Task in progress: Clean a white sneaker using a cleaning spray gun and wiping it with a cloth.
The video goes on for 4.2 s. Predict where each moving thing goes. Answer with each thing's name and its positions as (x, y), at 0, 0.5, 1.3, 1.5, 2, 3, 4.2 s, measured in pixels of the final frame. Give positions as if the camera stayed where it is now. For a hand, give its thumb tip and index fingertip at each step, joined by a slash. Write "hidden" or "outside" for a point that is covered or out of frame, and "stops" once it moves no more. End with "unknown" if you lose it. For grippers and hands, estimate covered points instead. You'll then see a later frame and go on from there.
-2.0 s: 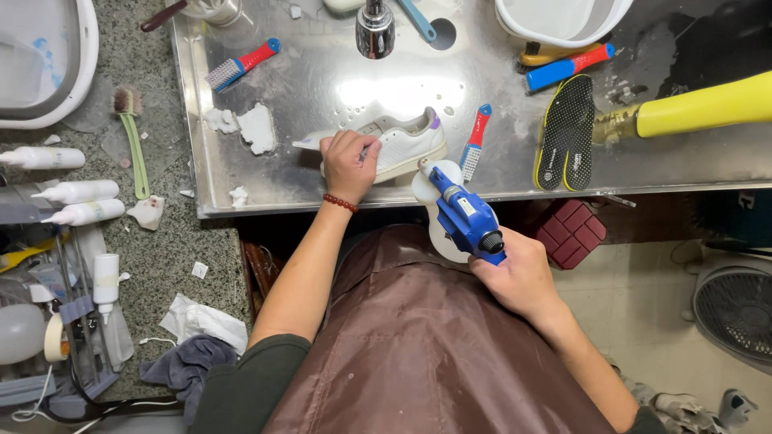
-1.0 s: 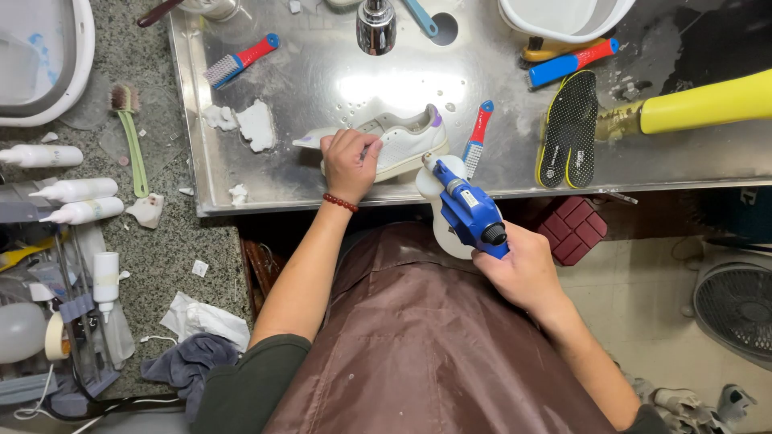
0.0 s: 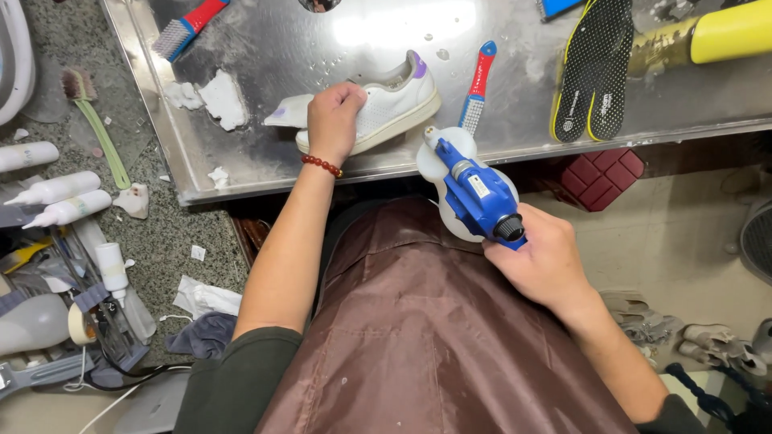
blue spray gun with white bottle: (472, 189) (469, 185) (465, 184) (465, 182) (467, 180) (476, 173) (489, 155)
right hand: (490, 241)/(495, 219) (490, 236)/(493, 214) (485, 237)/(486, 214) (483, 236)/(485, 214) (486, 234)/(487, 211) (492, 227)/(496, 205) (501, 213)/(508, 197)

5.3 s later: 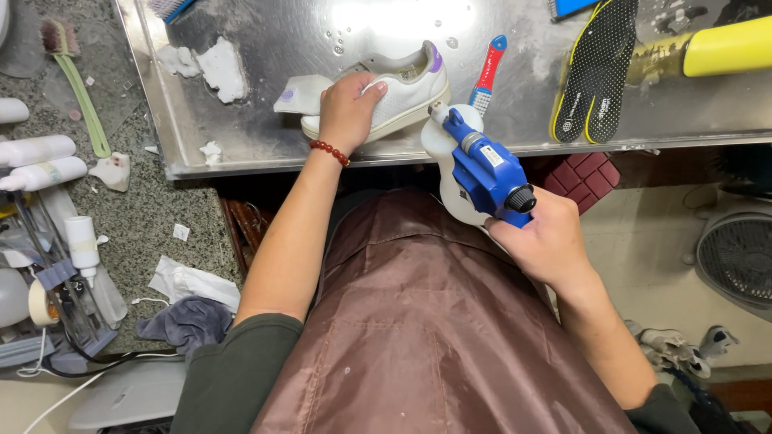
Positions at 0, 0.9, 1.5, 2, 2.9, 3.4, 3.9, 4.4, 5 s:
blue spray gun with white bottle: (480, 166) (484, 175) (485, 177) (477, 174) (475, 169) (474, 165) (466, 159) (481, 172) (478, 178)
left hand: (383, 84)/(382, 83) (379, 73)/(385, 78) (381, 74)/(385, 77) (380, 75)/(385, 77) (384, 78)/(386, 79) (375, 95)/(365, 90) (356, 95)/(352, 91) stops

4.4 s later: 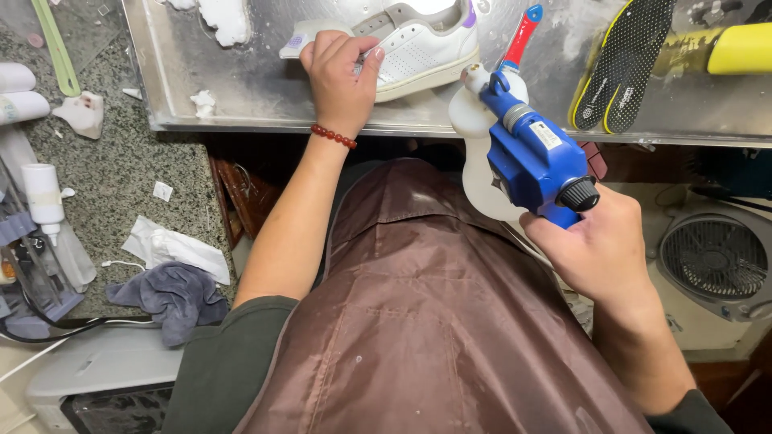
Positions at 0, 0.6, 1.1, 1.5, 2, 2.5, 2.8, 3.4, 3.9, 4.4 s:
white sneaker with purple heel: (401, 54) (399, 52) (399, 53) (399, 52) (397, 53) (395, 52) (395, 51) (395, 55) (392, 46) (396, 35)
blue spray gun with white bottle: (523, 149) (520, 155) (523, 149) (520, 147) (509, 147) (506, 145) (513, 139) (511, 140) (559, 139) (562, 151)
left hand: (383, 52)/(378, 47) (382, 51)/(378, 48) (382, 53)/(378, 49) (382, 53)/(378, 50) (383, 54)/(379, 51) (383, 54)/(379, 51) (382, 54)/(378, 51) (381, 58)/(377, 54) (381, 86)/(387, 84) (361, 68)/(366, 69)
right hand: (530, 221)/(535, 195) (525, 221)/(534, 197) (530, 218)/(537, 195) (528, 216)/(533, 190) (519, 214)/(526, 188) (515, 213)/(523, 188) (522, 208)/(527, 181) (523, 209)/(529, 184) (540, 199)/(551, 174) (535, 194)/(547, 184)

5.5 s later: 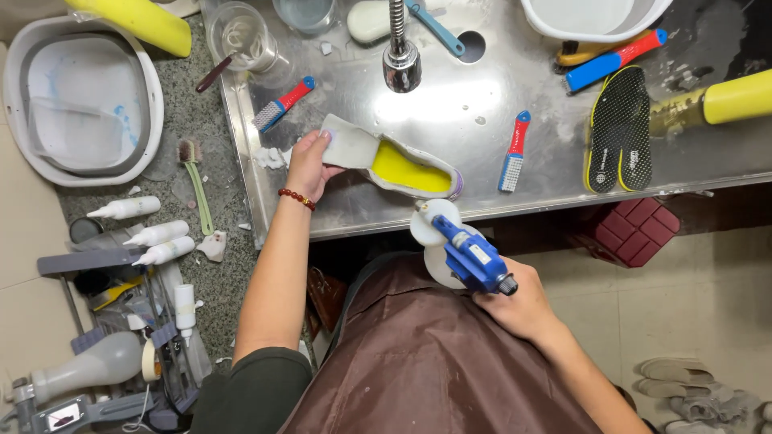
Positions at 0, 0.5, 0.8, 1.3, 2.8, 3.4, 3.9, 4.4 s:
blue spray gun with white bottle: (463, 250) (451, 255) (451, 251) (458, 241) (450, 220) (446, 219) (457, 226) (451, 239)
left hand: (327, 134)/(338, 135) (325, 131)/(335, 135) (326, 132)/(337, 136) (320, 133)/(331, 132) (324, 136)/(335, 136) (344, 145)/(351, 151) (367, 162)/(363, 154) (366, 159)/(354, 158)
right hand: (479, 297)/(472, 270) (470, 292)/(464, 260) (468, 289)/(465, 256) (479, 286)/(475, 255) (469, 266)/(464, 232) (465, 265)/(460, 232) (475, 270)/(474, 247) (471, 272)/(469, 252)

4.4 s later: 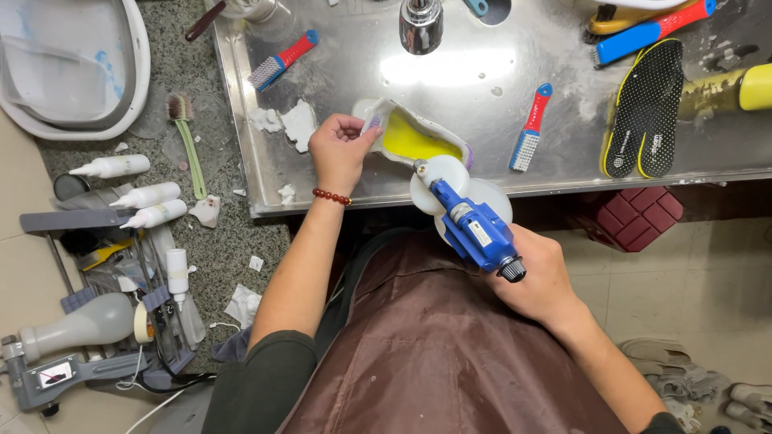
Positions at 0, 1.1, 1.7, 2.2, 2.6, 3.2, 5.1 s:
white sneaker with purple heel: (405, 136) (403, 138) (406, 130) (406, 131) (406, 129) (399, 160) (399, 160)
blue spray gun with white bottle: (468, 224) (473, 215) (453, 233) (448, 237) (452, 231) (510, 241) (347, 262)
left hand: (378, 129)/(364, 127) (366, 126)/(360, 117) (348, 109)/(350, 110) (348, 109)/(349, 110) (345, 108)/(347, 107) (342, 152)/(336, 146) (373, 281)/(352, 260)
right hand: (487, 261)/(486, 240) (488, 261)/(490, 239) (476, 265)/(474, 235) (474, 267)/(468, 239) (474, 262)/(472, 235) (512, 284)/(509, 262) unknown

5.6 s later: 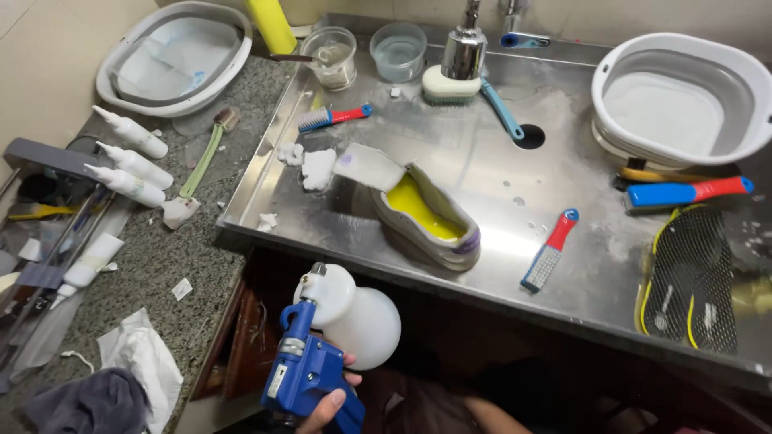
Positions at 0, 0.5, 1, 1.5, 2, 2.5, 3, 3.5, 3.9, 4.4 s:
white sneaker with purple heel: (413, 210) (413, 210) (413, 210) (413, 210) (413, 210) (479, 167) (466, 197) (477, 214) (491, 239) (482, 217)
blue spray gun with white bottle: (321, 350) (425, 381) (385, 372) (493, 313) (618, 354) (636, 331) (659, 332) (615, 417) (601, 395) (586, 374)
left hand: (338, 389)/(325, 342) outside/(418, 369) (399, 428)/(384, 366) (531, 404)/(491, 318) (534, 356)/(538, 310) (511, 187)/(501, 169) (481, 219)/(490, 170) (480, 238)/(481, 212) (490, 261)/(491, 243) (504, 269)/(503, 223)

